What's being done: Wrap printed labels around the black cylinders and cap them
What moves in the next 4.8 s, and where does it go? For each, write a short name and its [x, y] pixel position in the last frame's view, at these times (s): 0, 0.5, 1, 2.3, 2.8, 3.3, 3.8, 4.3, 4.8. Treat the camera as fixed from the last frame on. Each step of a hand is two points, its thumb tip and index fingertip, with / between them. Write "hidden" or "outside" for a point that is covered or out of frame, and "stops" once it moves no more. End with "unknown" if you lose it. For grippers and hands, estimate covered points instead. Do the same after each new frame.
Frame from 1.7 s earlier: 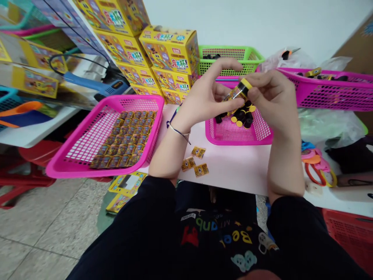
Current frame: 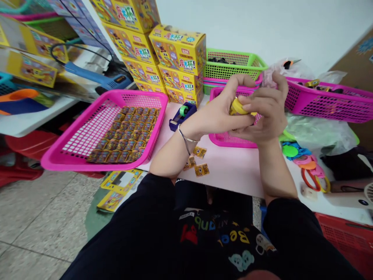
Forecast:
black cylinder with yellow cap: [239, 107] [239, 105] [230, 117] hidden hidden hidden hidden hidden hidden
black cylinder with yellow cap: hidden hidden hidden [248, 125] [240, 133] [244, 97] [260, 88] [274, 83] [265, 85]
yellow printed label sleeve: [202, 170] [202, 170] [202, 170] [202, 170] [201, 174] [206, 172] [235, 94] [245, 103] [247, 96]
left hand: [249, 117]/[254, 91] [247, 110]/[246, 80] [249, 126]/[256, 97] [183, 162]/[185, 156] [198, 186]/[208, 182] [201, 174]/[208, 174] [233, 103]/[227, 100] [231, 104]/[241, 65] [237, 89]/[236, 42]
right hand: [223, 122]/[229, 108] [222, 118]/[234, 108] [222, 129]/[222, 122] [237, 129]/[238, 115] [241, 141]/[235, 134] [230, 102]/[235, 79] [254, 89]/[263, 74] [280, 74]/[285, 88] [269, 77]/[276, 89]

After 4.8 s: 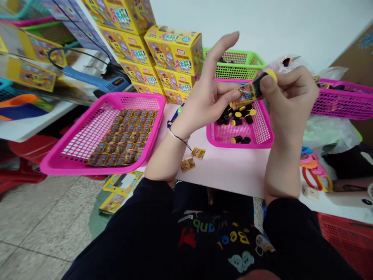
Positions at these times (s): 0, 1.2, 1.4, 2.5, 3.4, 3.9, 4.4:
black cylinder with yellow cap: [262, 84] [229, 81] [230, 84] [227, 104] [187, 139] [111, 157] hidden
yellow printed label sleeve: [244, 96] [224, 85] [226, 87] [224, 111] [186, 144] [110, 159] hidden
left hand: [233, 88]/[230, 40] [235, 85]/[213, 19] [235, 85]/[201, 28] [240, 115]/[232, 70] [200, 149]/[190, 131] [129, 156]/[116, 151] [153, 151]/[156, 145]
right hand: [265, 75]/[274, 88] [227, 111]/[230, 74] [228, 103]/[230, 73] [216, 120]/[211, 108] [190, 151]/[172, 138] [236, 113]/[234, 107] [245, 137]/[239, 137]

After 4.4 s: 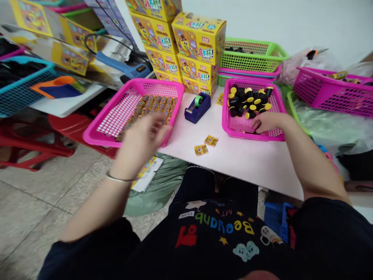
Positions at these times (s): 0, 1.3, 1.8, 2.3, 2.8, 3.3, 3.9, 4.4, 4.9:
black cylinder with yellow cap: [256, 128] [274, 76] outside [298, 76] [294, 68] [286, 72] [298, 70] [299, 72] [287, 76]
yellow printed label sleeve: [200, 149] [200, 146] [269, 68] [256, 78] [263, 85] [270, 77] [276, 79] [283, 78] [271, 83]
left hand: [174, 133]/[175, 129] [199, 143]/[206, 141] [263, 71]/[277, 11] [248, 83]/[246, 79] [252, 86]/[256, 85] [263, 77]/[271, 72] [268, 73]/[275, 69] [273, 82]/[281, 67] [277, 94]/[282, 78]
right hand: [257, 130]/[252, 130] [274, 72]/[280, 71] [347, 54]/[316, 53] [291, 56]/[286, 48] [315, 51]/[305, 59] [295, 64]/[297, 72] [329, 42]/[304, 58] [325, 48]/[306, 69] [303, 68]/[295, 87]

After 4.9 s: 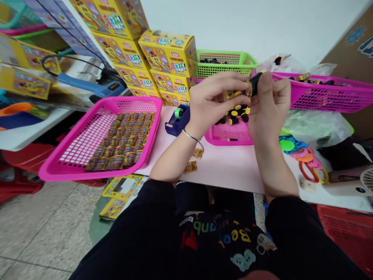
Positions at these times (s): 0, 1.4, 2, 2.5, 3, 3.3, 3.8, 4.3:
black cylinder with yellow cap: [254, 84] [238, 97] [234, 107] [235, 108] [228, 114] [231, 108] [96, 152] [101, 159]
yellow printed label sleeve: [238, 93] [234, 103] [231, 112] [232, 115] [224, 117] [226, 115] [97, 154] [102, 161]
left hand: [247, 102]/[249, 87] [236, 112]/[239, 50] [248, 117]/[259, 78] unknown
right hand: [265, 77]/[264, 93] [251, 100]/[245, 92] [221, 116]/[234, 108] [225, 110]/[241, 106] [233, 107]/[244, 108] [224, 115]/[231, 109] [206, 134]/[205, 133] [221, 116]/[221, 118]

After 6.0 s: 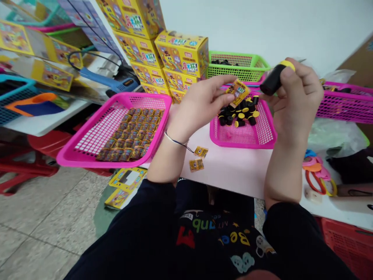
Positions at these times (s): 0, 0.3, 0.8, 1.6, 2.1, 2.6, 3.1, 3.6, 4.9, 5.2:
black cylinder with yellow cap: [276, 78] [263, 81] [253, 85] [239, 94] [234, 110] [235, 107] [130, 131] [104, 151] hidden hidden
yellow printed label sleeve: [238, 93] [248, 102] [241, 95] [238, 99] [231, 114] [230, 113] [127, 136] [102, 153] hidden hidden
yellow printed label sleeve: hidden hidden hidden hidden hidden hidden [194, 166] [194, 166] [204, 165] [205, 153]
left hand: [230, 96]/[235, 81] [233, 104]/[248, 70] [240, 93]/[243, 62] [246, 96]/[242, 51] [257, 124]/[261, 70] [241, 107]/[245, 52] [147, 142]/[135, 127] [112, 152]/[108, 147] [198, 171]/[205, 169] [204, 153]/[208, 150]
right hand: [278, 71]/[281, 64] [272, 68]/[264, 65] [251, 81]/[259, 81] [234, 108]/[233, 84] [228, 120]/[224, 104] [230, 117]/[218, 101] [224, 130]/[216, 114] [219, 130]/[214, 125] [240, 104]/[236, 97] [239, 103]/[237, 86]

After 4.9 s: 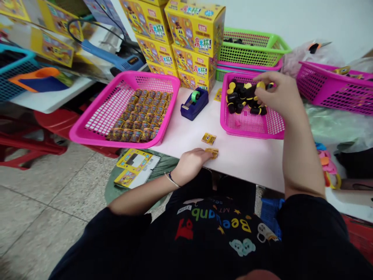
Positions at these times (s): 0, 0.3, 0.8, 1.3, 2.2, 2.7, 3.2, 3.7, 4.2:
black cylinder with yellow cap: [254, 90] [259, 81] [286, 71] [295, 67] [267, 88] [266, 76] [257, 80] [257, 96] [256, 91]
yellow printed label sleeve: [211, 152] [214, 139] [256, 84] [261, 88] [260, 85] [260, 84] [254, 86] [251, 107] [251, 98]
left hand: [205, 157]/[211, 156] [213, 139]/[217, 137] [246, 88]/[258, 50] [245, 91]/[268, 40] unknown
right hand: [255, 90]/[251, 82] [257, 88]/[257, 68] [282, 75]/[294, 54] [299, 62]/[298, 55] [263, 101]/[273, 75] [269, 82]/[263, 61] [248, 99]/[254, 68] [238, 115]/[250, 81] [232, 114]/[243, 92]

